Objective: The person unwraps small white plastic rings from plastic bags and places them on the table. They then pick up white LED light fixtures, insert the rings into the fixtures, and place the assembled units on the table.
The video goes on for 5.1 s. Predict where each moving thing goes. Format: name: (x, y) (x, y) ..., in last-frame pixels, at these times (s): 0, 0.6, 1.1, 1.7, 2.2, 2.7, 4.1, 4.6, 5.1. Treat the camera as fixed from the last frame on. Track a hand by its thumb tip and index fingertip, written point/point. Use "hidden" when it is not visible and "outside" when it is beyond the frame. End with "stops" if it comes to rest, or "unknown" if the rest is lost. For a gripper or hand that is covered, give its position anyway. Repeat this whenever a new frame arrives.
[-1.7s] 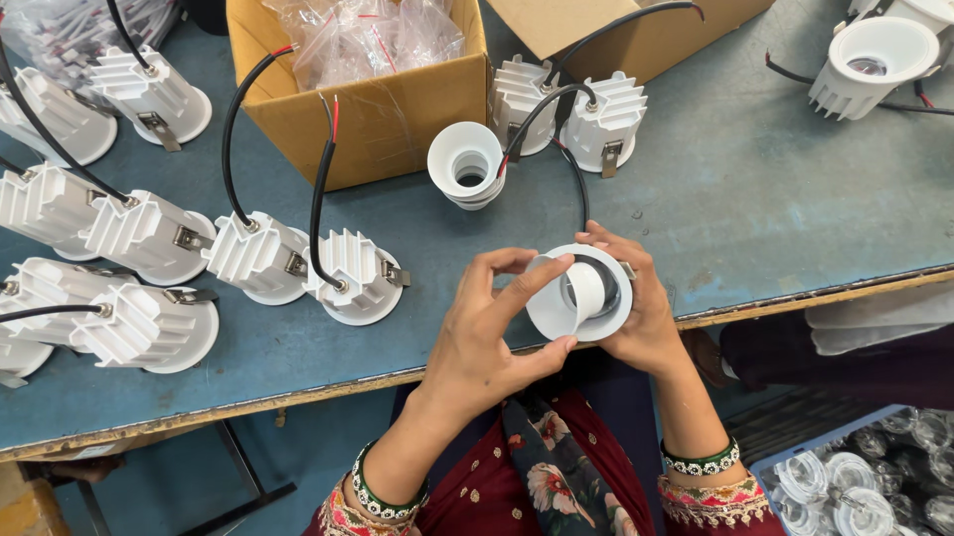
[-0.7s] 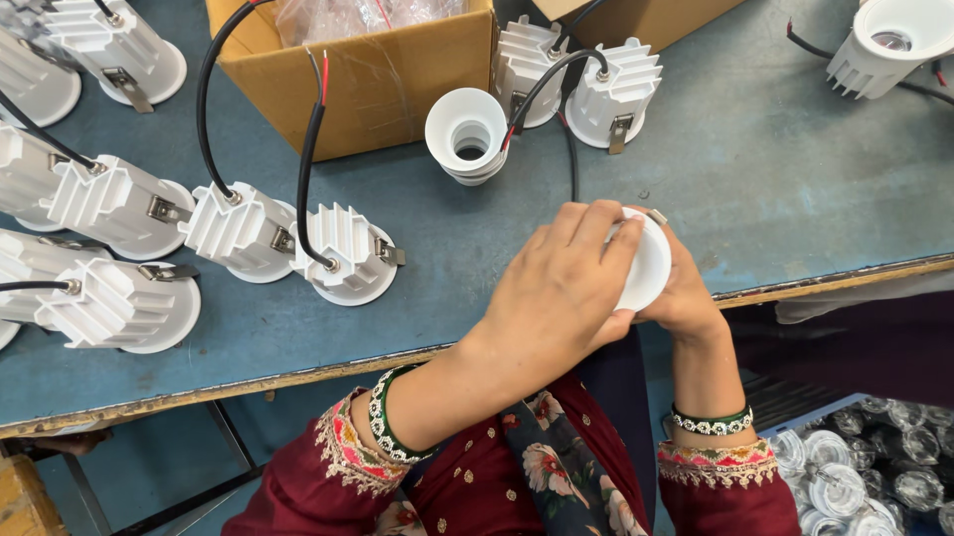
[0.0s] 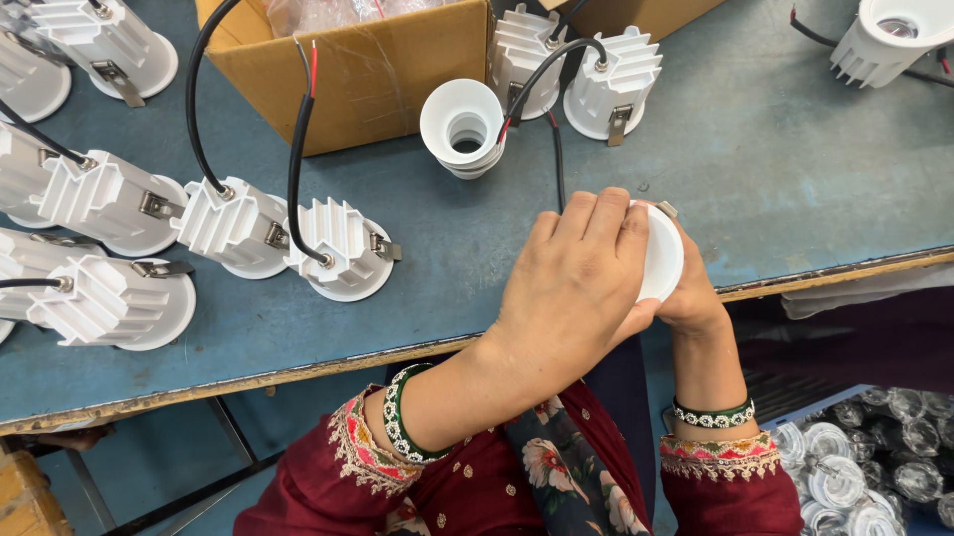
white LED light fixture: (635, 255) (622, 259) (619, 251) (616, 254) (617, 239) (621, 251) (615, 255) (613, 255) (778, 177)
white plastic ring: (635, 253) (621, 260) (619, 247) (616, 252) (618, 235) (623, 248) (616, 253) (614, 253) (798, 174)
left hand: (645, 310)/(635, 205) (632, 311)/(620, 213) (629, 295)/(623, 202) (591, 226)/(591, 210) (591, 228)/(587, 210) (589, 230)/(582, 211) (586, 224)/(579, 211) (582, 224)/(573, 212) (543, 238)/(545, 204)
right hand: (630, 299)/(627, 204) (603, 307)/(615, 209) (585, 270)/(645, 246) (572, 286)/(641, 259) (579, 287)/(642, 264) (580, 290)/(639, 261) (602, 282)/(632, 260) (597, 288)/(626, 266) (730, 220)/(779, 212)

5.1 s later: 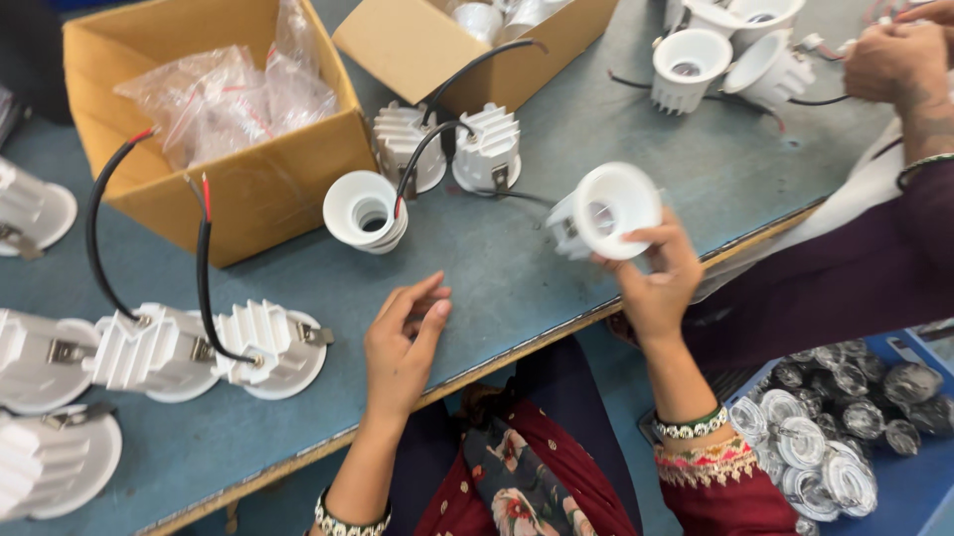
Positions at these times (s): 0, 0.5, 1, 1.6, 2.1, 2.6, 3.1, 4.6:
white LED light fixture: (605, 214) (616, 149) (602, 104) (599, 91) stops
white plastic ring: (616, 210) (618, 137) (602, 94) (600, 78) stops
white LED light fixture: (486, 149) (486, 149) (486, 149) (484, 158) (525, 232) (466, 292) (460, 305) (478, 298)
white plastic ring: (361, 207) (361, 207) (361, 207) (361, 207) (361, 207) (361, 207) (361, 207) (438, 290)
left hand: (448, 303)/(444, 274) (458, 312)/(457, 296) (460, 316)/(461, 302) (460, 314)/(460, 302) (492, 354)/(421, 261) (479, 346)/(397, 267) (479, 354)/(403, 265) (435, 333)/(413, 237)
right hand: (595, 251)/(627, 237) (592, 173)/(616, 153) (603, 146)/(609, 118) (475, 181)/(499, 106) (551, 221)/(489, 225) (509, 281)/(468, 277) (507, 352)/(533, 252) (467, 341)/(472, 262)

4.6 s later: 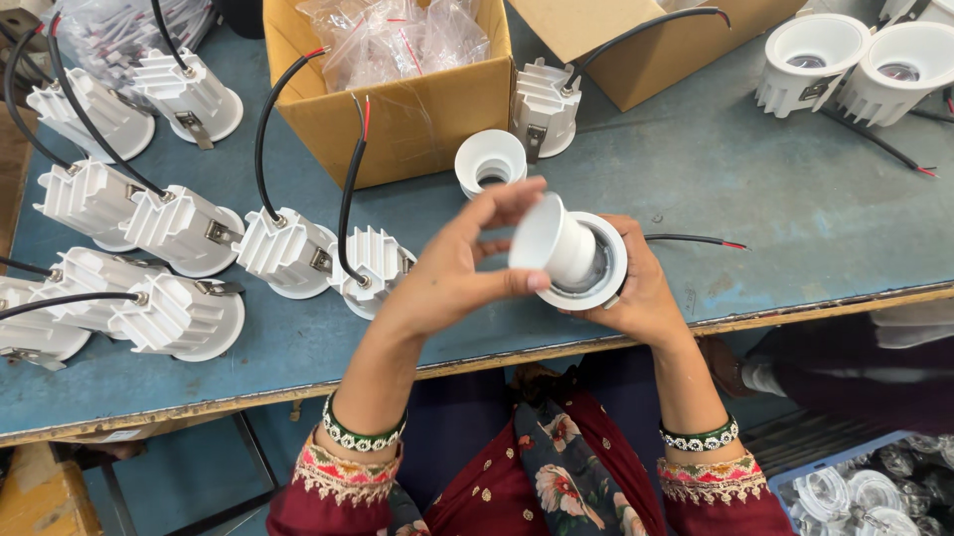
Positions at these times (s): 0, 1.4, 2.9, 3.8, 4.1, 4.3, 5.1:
white LED light fixture: (583, 264) (579, 264) (563, 259) (562, 253) (568, 263) stops
white plastic ring: (553, 243) (577, 260) (569, 255) stops
left hand: (542, 285)/(538, 186) (589, 307)/(584, 219) (539, 237)/(538, 217) (543, 241)/(533, 224) (547, 239)/(534, 223) (545, 237)/(535, 217) (557, 221)/(541, 213)
right hand: (558, 304)/(584, 227) (571, 302)/(584, 222) (562, 301)/(599, 259) (570, 291)/(597, 255) (569, 298)/(596, 262) (574, 299)/(601, 261) (573, 297)/(592, 270)

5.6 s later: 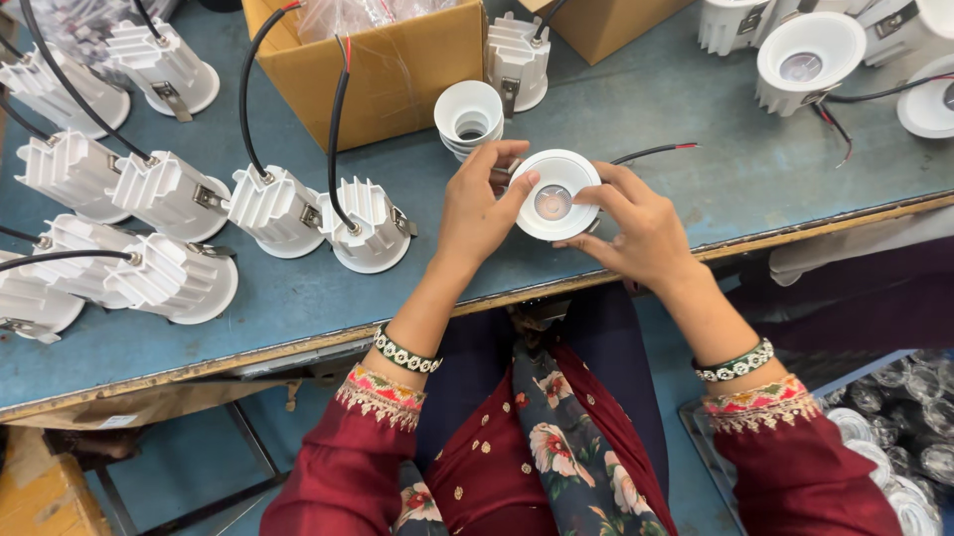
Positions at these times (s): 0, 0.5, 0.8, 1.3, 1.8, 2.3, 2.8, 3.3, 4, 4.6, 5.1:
white LED light fixture: (556, 197) (549, 196) (550, 193) (547, 191) (546, 198) (618, 139) (696, 62) (694, 37) stops
white plastic ring: (556, 194) (549, 192) (550, 190) (547, 189) (546, 195) (617, 136) (701, 51) (697, 23) stops
white LED light fixture: (365, 225) (365, 225) (365, 225) (365, 225) (365, 225) (365, 225) (365, 225) (365, 225) (360, 226) (650, 194) (643, 184)
left hand: (536, 174)/(525, 147) (529, 171)/(519, 166) (532, 167)/(519, 161) (522, 169)/(515, 165) (523, 175)/(513, 173) (482, 177)/(486, 169) (497, 189)/(498, 184) (495, 190)/(495, 186) (537, 287)/(530, 261) (508, 174)/(496, 194) (499, 133)/(454, 93)
right hand: (561, 244)/(582, 196) (556, 239)/(573, 209) (553, 233)/(569, 207) (553, 236)/(570, 199) (548, 244)/(566, 213) (624, 182)/(638, 155) (691, 85)/(717, 59) (639, 104)/(658, 77) (350, 266)/(320, 171) (703, 173)/(663, 141) (703, 163)/(649, 155)

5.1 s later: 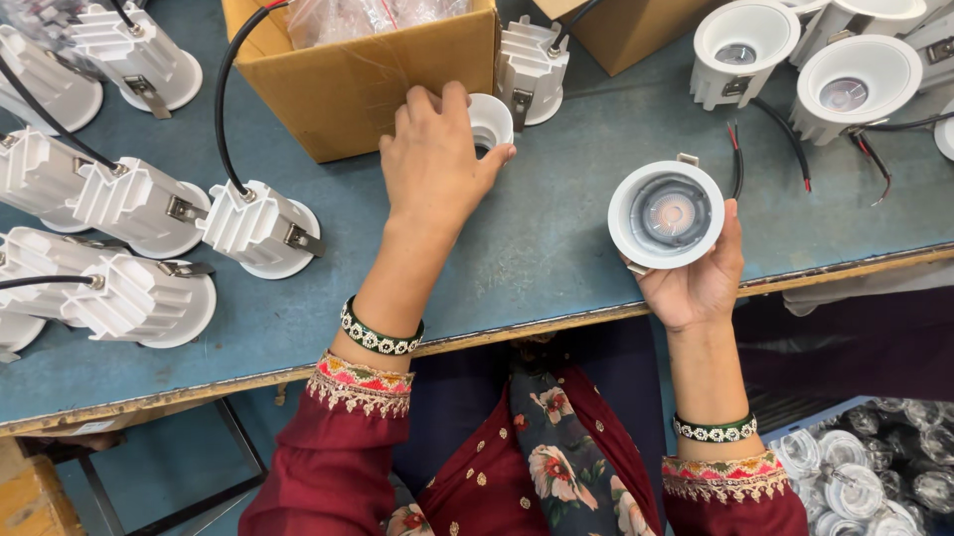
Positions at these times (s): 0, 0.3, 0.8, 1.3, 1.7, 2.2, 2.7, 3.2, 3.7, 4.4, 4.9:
white LED light fixture: (666, 214) (660, 221) (672, 225) (654, 233) (654, 236) (688, 239) (669, 226) (668, 222) (665, 222) (659, 221) (657, 217)
white plastic ring: (480, 127) (471, 126) (530, 232) (572, 275) (599, 256) (698, 231) (685, 219) (669, 212) stops
left hand: (508, 152)/(459, 105) (502, 149)/(456, 106) (480, 228)/(528, 201) (565, 323)/(568, 227) (608, 315)/(607, 213) (697, 294)/(707, 179) (688, 275)/(692, 166) (680, 266)/(677, 156) (671, 275)/(690, 163) (646, 270)/(691, 171) (651, 264)/(687, 163)
right hand: (740, 203)/(677, 186) (732, 199)/(673, 178) (735, 198)/(677, 172) (723, 201)/(660, 184) (724, 202)/(648, 188) (723, 194)/(677, 187) (720, 183)/(659, 175) stops

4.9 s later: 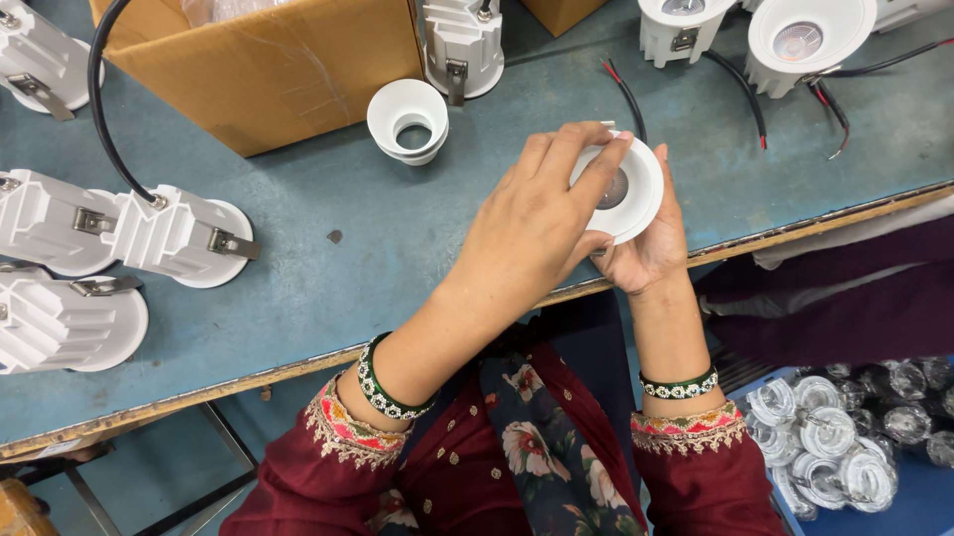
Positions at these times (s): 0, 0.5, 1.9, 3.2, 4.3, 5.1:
white LED light fixture: (613, 189) (617, 188) (522, 239) (528, 233) (528, 228) (533, 228)
white plastic ring: (613, 188) (618, 187) (521, 236) (527, 231) (528, 227) (533, 226)
left hand: (598, 242)/(624, 134) (604, 248)/(633, 140) (494, 220)/(504, 193) (489, 205)/(489, 195) (503, 200)/(484, 199) (503, 198)/(481, 201)
right hand: (669, 151)/(605, 144) (664, 150)/(602, 143) (527, 288)/(538, 241) (519, 287)/(560, 243) (532, 276)/(545, 237) (555, 270)/(556, 249)

